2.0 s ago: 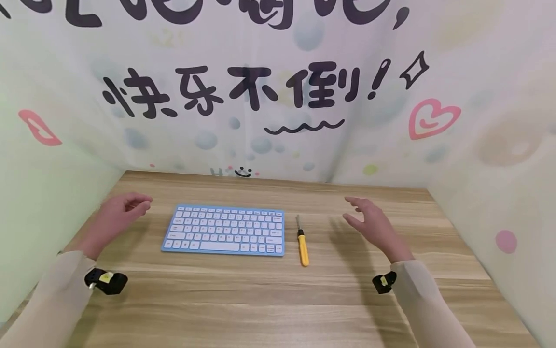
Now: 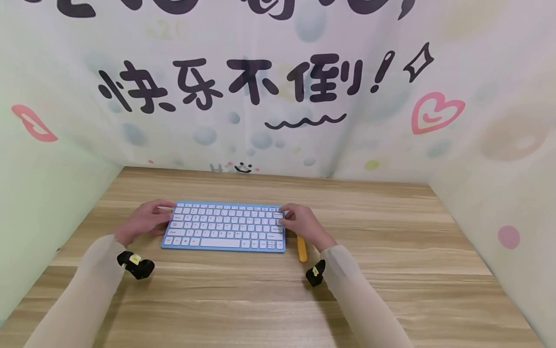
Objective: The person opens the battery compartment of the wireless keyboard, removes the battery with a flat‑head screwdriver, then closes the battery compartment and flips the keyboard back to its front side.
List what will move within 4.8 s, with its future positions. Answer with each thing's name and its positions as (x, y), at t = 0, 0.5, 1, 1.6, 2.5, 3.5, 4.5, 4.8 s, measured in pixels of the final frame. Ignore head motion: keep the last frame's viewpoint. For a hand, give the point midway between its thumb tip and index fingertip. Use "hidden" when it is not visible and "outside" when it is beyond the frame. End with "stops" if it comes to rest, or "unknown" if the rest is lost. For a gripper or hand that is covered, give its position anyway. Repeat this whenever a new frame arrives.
blue wireless keyboard: (226, 226) (226, 226) (225, 226) (224, 225) (224, 218) (221, 210) (214, 196) (212, 193)
left hand: (175, 210) (176, 212) (175, 212) (172, 209) (167, 198) (164, 183) (156, 161) (156, 157)
right hand: (278, 216) (278, 217) (277, 216) (277, 216) (279, 209) (278, 208) (270, 203) (267, 203)

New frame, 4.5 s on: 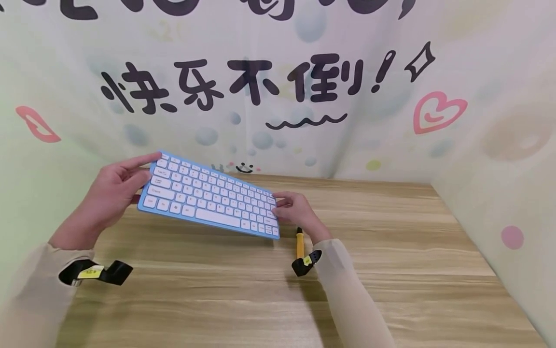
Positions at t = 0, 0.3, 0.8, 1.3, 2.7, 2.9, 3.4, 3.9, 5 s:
blue wireless keyboard: (215, 196) (213, 193) (206, 189) (199, 184) (185, 175) (186, 174) (193, 167) (200, 161) (223, 175)
left hand: (158, 161) (157, 157) (150, 146) (151, 138) (161, 123) (162, 121) (170, 118) (187, 112) (230, 110)
right hand: (271, 203) (268, 203) (262, 205) (247, 207) (193, 204) (191, 202) (199, 196) (208, 186) (226, 181)

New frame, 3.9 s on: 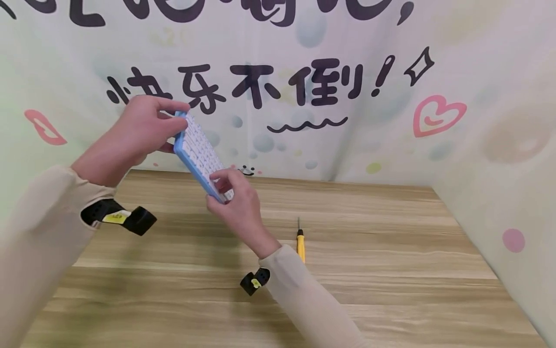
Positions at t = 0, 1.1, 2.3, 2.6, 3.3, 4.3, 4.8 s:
blue wireless keyboard: (202, 162) (225, 177) (229, 191) (233, 187) (240, 180) (249, 170) (253, 170)
small blue battery cover: hidden hidden hidden (239, 128) (248, 124) (262, 114) (269, 115)
left hand: (191, 115) (232, 114) (251, 142) (246, 155) (217, 179) (198, 208) (205, 206)
right hand: (210, 188) (227, 182) (246, 183) (249, 181) (255, 177) (266, 171) (270, 172)

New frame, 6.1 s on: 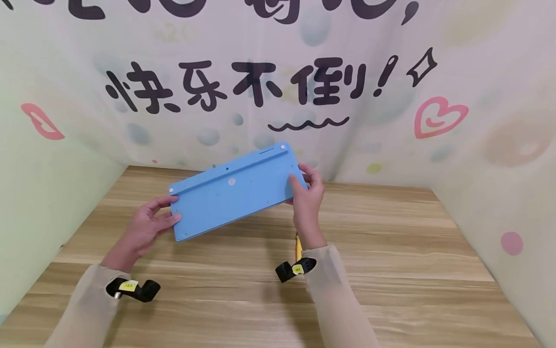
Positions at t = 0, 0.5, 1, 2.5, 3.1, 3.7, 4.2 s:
blue wireless keyboard: (237, 192) (232, 202) (227, 210) (216, 232) stops
small blue battery cover: (268, 151) (271, 167) (270, 184) (258, 213) stops
left hand: (180, 207) (177, 204) (172, 203) (169, 222) stops
right hand: (294, 170) (291, 181) (287, 194) (270, 223) stops

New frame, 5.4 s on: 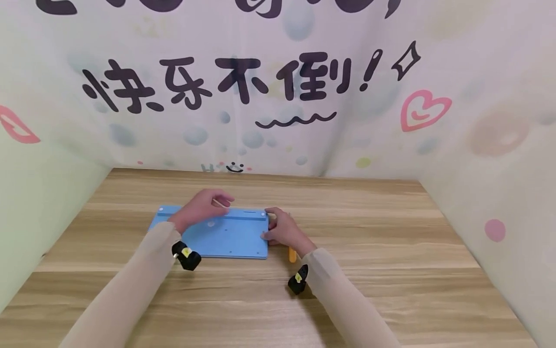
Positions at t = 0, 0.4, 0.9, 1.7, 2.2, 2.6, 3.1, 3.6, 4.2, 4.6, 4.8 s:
left hand: (231, 205) (245, 209) (249, 214) (249, 214) (250, 214) (250, 214) (248, 214) (244, 210) (244, 201) stops

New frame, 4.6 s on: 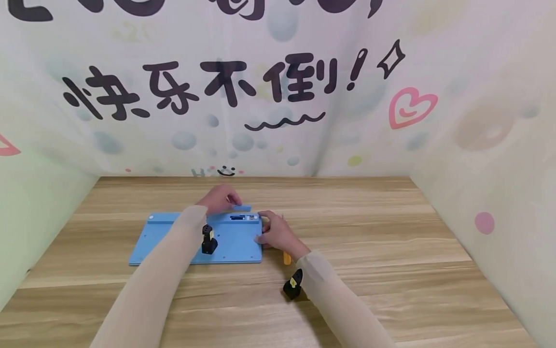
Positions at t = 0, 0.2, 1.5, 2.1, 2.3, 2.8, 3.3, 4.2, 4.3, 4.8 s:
left hand: (236, 205) (234, 205) (236, 201) (230, 204) (225, 211) (217, 218) stops
right hand: (256, 226) (256, 226) (256, 226) (256, 226) (255, 226) (256, 226) (255, 225) (263, 219) (266, 220) (278, 231)

